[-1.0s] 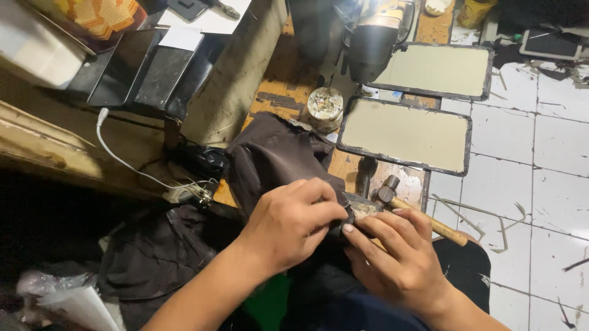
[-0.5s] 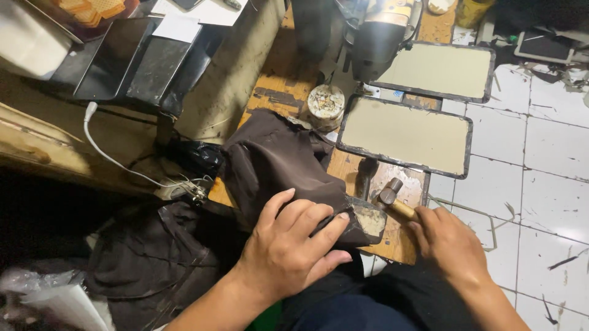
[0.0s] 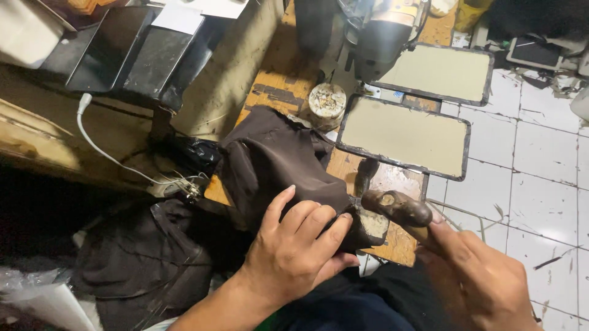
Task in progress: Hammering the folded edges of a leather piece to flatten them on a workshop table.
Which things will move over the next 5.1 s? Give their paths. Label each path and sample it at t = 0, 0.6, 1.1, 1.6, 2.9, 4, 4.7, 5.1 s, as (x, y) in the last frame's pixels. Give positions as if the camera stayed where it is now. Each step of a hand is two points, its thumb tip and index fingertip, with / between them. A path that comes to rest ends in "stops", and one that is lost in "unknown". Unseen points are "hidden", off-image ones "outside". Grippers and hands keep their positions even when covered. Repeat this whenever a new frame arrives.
dark brown leather piece: (281, 165) (276, 165) (275, 167) (278, 166) (258, 205) (247, 260) (280, 217) (286, 225)
wooden-handled hammer: (419, 226) (393, 233) (386, 236) (389, 232) (435, 238) stops
left hand: (359, 256)/(346, 217) (359, 261)/(338, 223) (352, 261)/(331, 229) (342, 245)/(333, 228) (174, 180)/(169, 167) (166, 171)/(166, 166) (252, 127)/(253, 127) (247, 124)/(248, 125)
right hand: (424, 257)/(433, 220) (409, 254)/(403, 223) (400, 254)/(393, 225) (400, 257)/(399, 225) (325, 198)/(337, 151) (348, 250)/(357, 263) (352, 278)/(356, 258) (364, 319)/(372, 313)

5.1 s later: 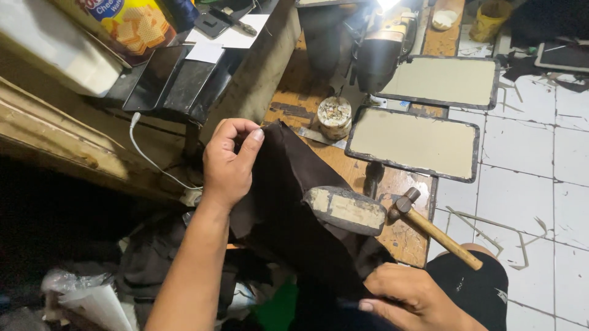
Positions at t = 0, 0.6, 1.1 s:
dark brown leather piece: (290, 216) (303, 242) (289, 243)
left hand: (257, 132)/(258, 133) (336, 215)/(323, 220) (284, 221)/(261, 222)
right hand: (363, 303)/(371, 300) (355, 234)/(343, 238) (354, 268)/(338, 235)

